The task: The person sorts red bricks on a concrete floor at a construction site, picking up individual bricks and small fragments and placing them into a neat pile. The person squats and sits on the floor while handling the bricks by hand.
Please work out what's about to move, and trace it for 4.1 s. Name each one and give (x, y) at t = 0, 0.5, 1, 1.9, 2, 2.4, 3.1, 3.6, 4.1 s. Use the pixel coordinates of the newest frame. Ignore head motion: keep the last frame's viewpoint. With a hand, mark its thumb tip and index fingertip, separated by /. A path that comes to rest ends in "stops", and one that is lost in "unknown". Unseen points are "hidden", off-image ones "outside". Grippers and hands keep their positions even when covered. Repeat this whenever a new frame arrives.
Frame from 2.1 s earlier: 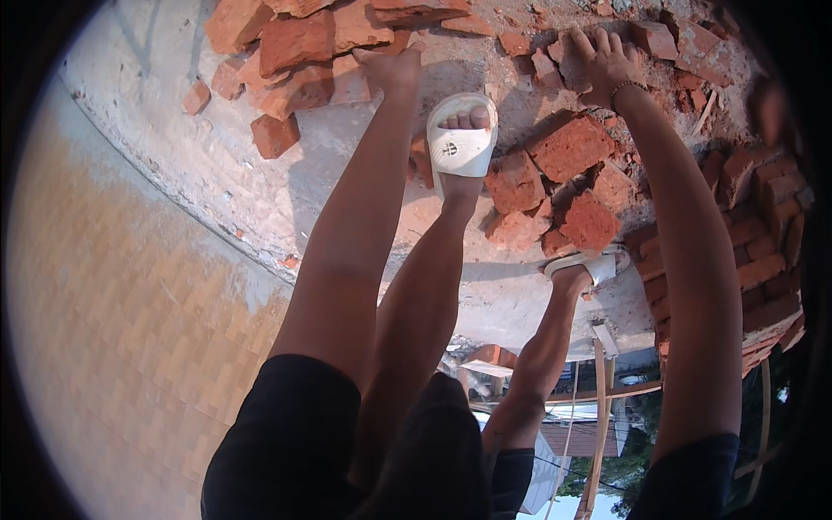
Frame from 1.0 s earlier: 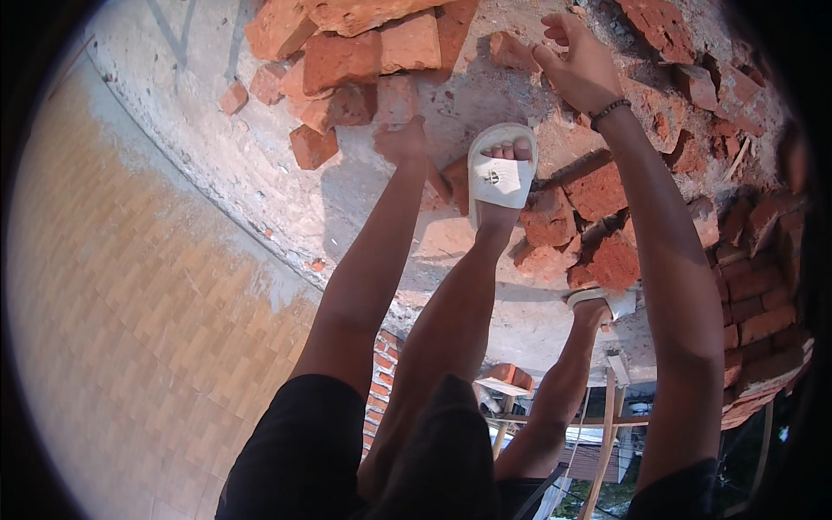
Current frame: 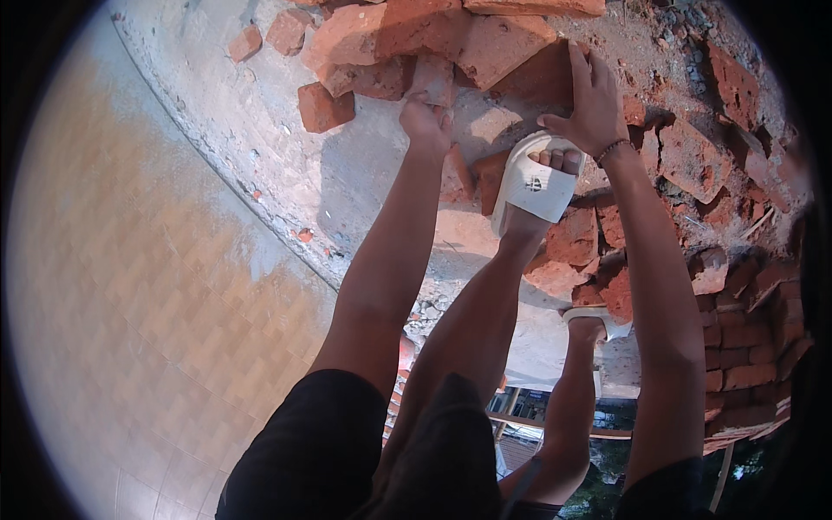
smooth whole red brick: (539, 75) (544, 77) (696, 210) (621, 462) (638, 461) (680, 457) (701, 421) stops
left hand: (416, 92)/(417, 89) (399, 104)/(387, 83) (500, 169)/(493, 152) (612, 460)/(619, 426) (626, 454)/(631, 427) (678, 442)/(683, 423) (710, 409)/(720, 362) (693, 412)/(708, 364) (748, 372)/(745, 347)
right hand: (551, 108)/(575, 43) (578, 104)/(577, 29) (703, 276)/(752, 240) (563, 475)/(600, 450) (582, 477)/(612, 451) (640, 453)/(660, 452) (672, 412)/(702, 415) (661, 433)/(686, 429) (724, 426)/(726, 426)

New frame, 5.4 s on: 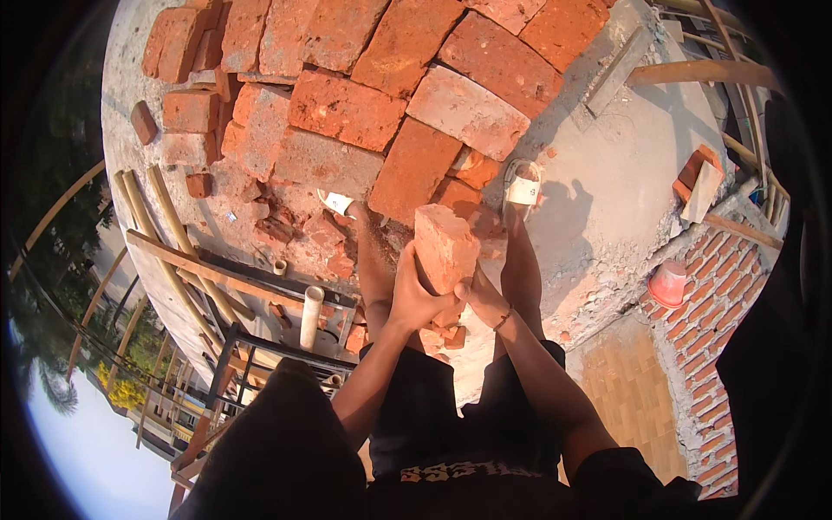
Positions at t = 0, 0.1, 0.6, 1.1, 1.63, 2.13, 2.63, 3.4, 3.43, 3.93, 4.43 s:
pale orange whole brick: (445, 247) (492, 251) (470, 201) (462, 194) (454, 197) stops
rounded brick chunk: hidden hidden hidden hidden hidden hidden hidden (457, 207) (457, 207) (428, 262) (428, 262)
left hand: (460, 291)/(423, 236) (500, 298)/(474, 243) (383, 264)/(368, 248) (408, 250)/(399, 235) (313, 177)/(334, 172) (308, 181)/(343, 164) (398, 354)/(405, 345) (507, 305)/(508, 296) (505, 305)/(507, 296) (430, 312)/(429, 300) (393, 290)/(393, 280)
right hand: (448, 282)/(452, 240) (498, 284)/(481, 250) (447, 222)/(493, 217) (469, 174)/(504, 182) (523, 219)/(519, 221) (525, 169)/(501, 172) (542, 221)/(548, 209) (453, 246)/(433, 225) (455, 247)/(433, 225) (345, 206)/(333, 179) (353, 207)/(329, 181)

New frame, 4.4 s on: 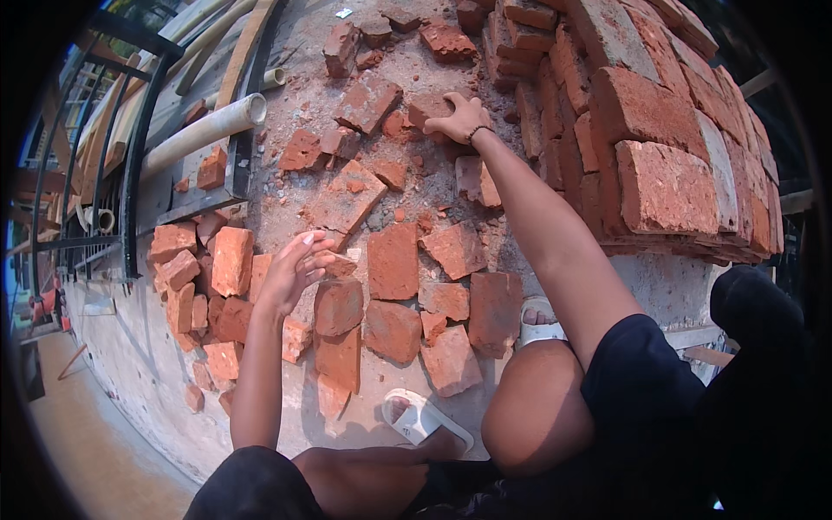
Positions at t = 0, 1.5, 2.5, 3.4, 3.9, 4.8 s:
small square red brick piece: (429, 110) (431, 159) (431, 159) (431, 159) (431, 159) (447, 91)
pale chipped brick piece: (477, 181) (477, 181) (483, 173) (481, 101) (509, 158) (507, 153)
wood splinter: hidden (422, 104) (407, 114) stops
left hand: (309, 237)/(322, 235) (315, 257)/(318, 255) (327, 261)/(329, 259) (324, 275)/(325, 272) (330, 267)/(329, 263) (326, 274)/(326, 269)
right hand: (429, 130)/(450, 95) (424, 111)/(433, 105) (467, 167)/(474, 150) (475, 120)/(473, 111) (470, 152)/(460, 136) (424, 100)/(409, 66)

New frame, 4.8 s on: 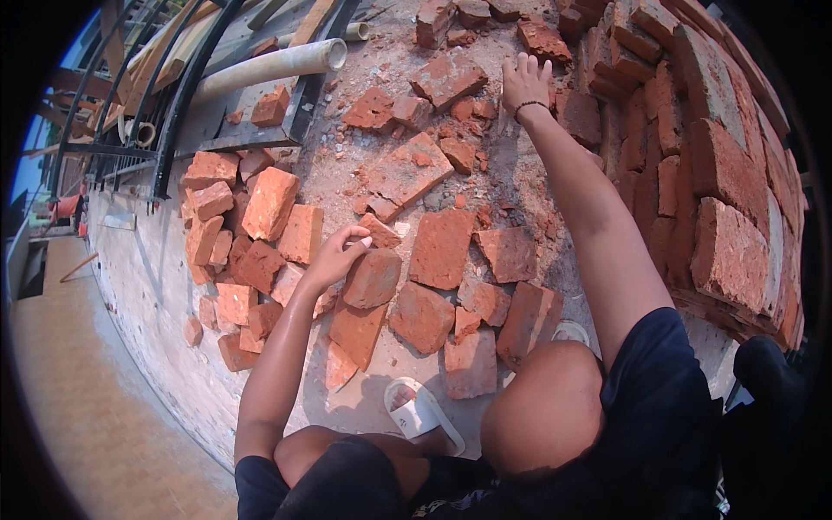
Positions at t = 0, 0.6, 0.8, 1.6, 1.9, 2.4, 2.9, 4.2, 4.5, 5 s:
broad red broken brick: (441, 247) (441, 247) (441, 247) (441, 247) (441, 247) (441, 247) (441, 247) (432, 243) (508, 193) (547, 206)
mortar-stained broken brick: (449, 78) (464, 96) (503, 121) (494, 130) (494, 176) (510, 131) (522, 139) stops
left hand: (368, 242)/(368, 236) (328, 257)/(329, 253) (338, 216)/(339, 211) (351, 227)/(352, 221) (364, 227)/(367, 223) (349, 233)/(351, 227) (350, 268)/(349, 256) (385, 268)/(367, 235) (437, 274)/(439, 236) (529, 273)/(516, 218)
right hand: (509, 93)/(502, 55) (472, 122)/(483, 79) (506, 153)/(523, 104) (506, 157)/(518, 115) (511, 203)/(508, 151) (531, 148)/(511, 111) (511, 81)/(530, 61) (473, 246)/(428, 206) (511, 223)/(542, 177) (549, 239)/(564, 183)

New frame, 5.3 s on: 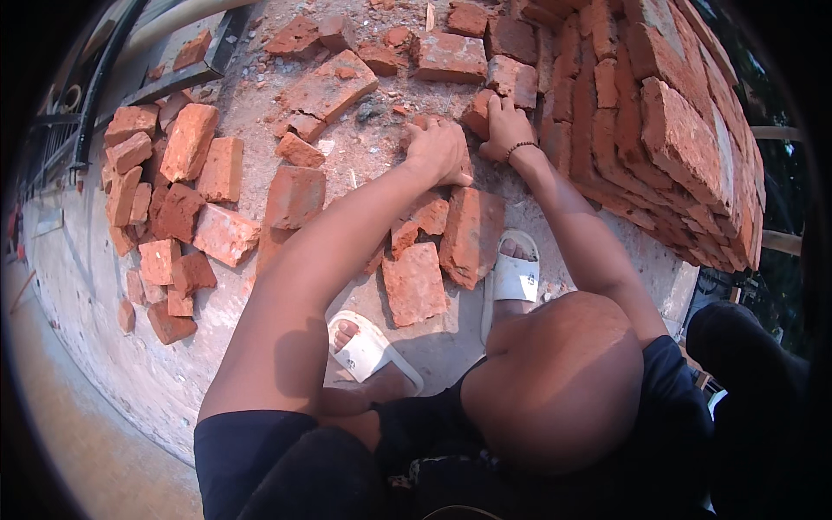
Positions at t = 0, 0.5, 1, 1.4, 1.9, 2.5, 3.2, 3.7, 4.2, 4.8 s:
broad red broken brick: (486, 117) (483, 162) (416, 142) (482, 125) (504, 124) (493, 130) stops
angular half brick: (439, 149) (350, 161) (351, 156) (350, 157) (382, 134) (440, 99) stops
long flat dusty brick: (329, 88) (329, 88) (329, 88) (329, 88) (329, 88) (329, 88) (339, 82) (287, 90) stops
small greyish brick fragment: (337, 32) (337, 32) (337, 32) (337, 32) (337, 32) (337, 32) (337, 32) (337, 32) (335, 33) (368, 158)
left hand: (463, 179)/(441, 132) (365, 175)/(341, 121) (354, 183)/(344, 119) (352, 183)/(342, 119) (372, 161)/(400, 100) (429, 127)/(420, 77) (351, 115)/(319, 69) (311, 118)/(271, 85) (304, 125)/(263, 88) (298, 126)/(262, 87)
right hand: (488, 145)/(495, 104) (482, 175)/(481, 158) (427, 158)/(421, 136) (486, 147)/(479, 125) (467, 138)/(456, 127) (458, 247)/(442, 191) (438, 216)/(428, 180) (389, 69)/(390, 43) (343, 45)/(325, 6) (375, 168)/(345, 156)

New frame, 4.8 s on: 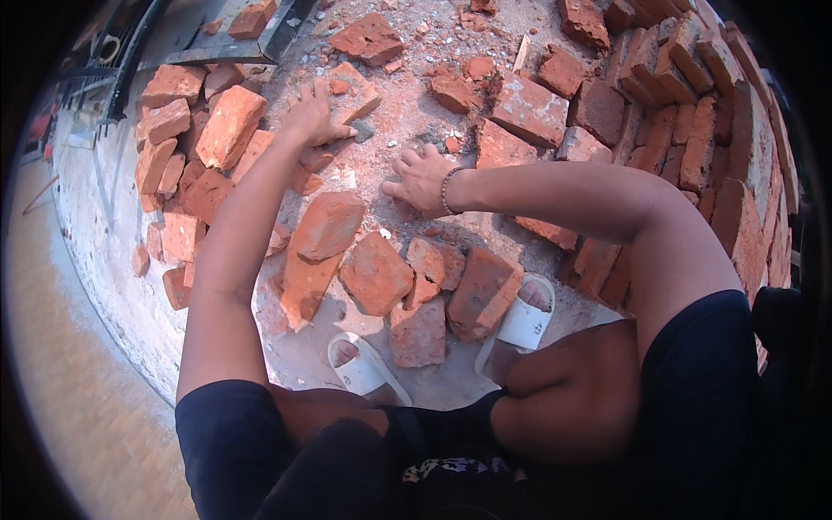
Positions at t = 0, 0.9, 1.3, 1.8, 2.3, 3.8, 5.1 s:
long flat dusty brick: (343, 96) (347, 96) (345, 96) (345, 97) (343, 98) (468, 68) (459, 41)
small greyish brick fragment: (413, 201) (456, 27) (463, 52) (497, 37) (500, 45) (535, 44) (513, 47)
left hand: (350, 133)/(320, 79) (353, 134)/(321, 81) (350, 136)/(320, 81) (349, 136)/(318, 81) (353, 137)/(318, 83) (509, 78)/(466, 45) (481, 65)/(458, 31)
right hand: (417, 211)/(390, 189) (459, 32)/(446, 6) (473, 53)/(456, 31) (509, 37)/(489, 17) (509, 58)/(483, 33) (518, 39)/(515, 17) (504, 43)/(509, 24)

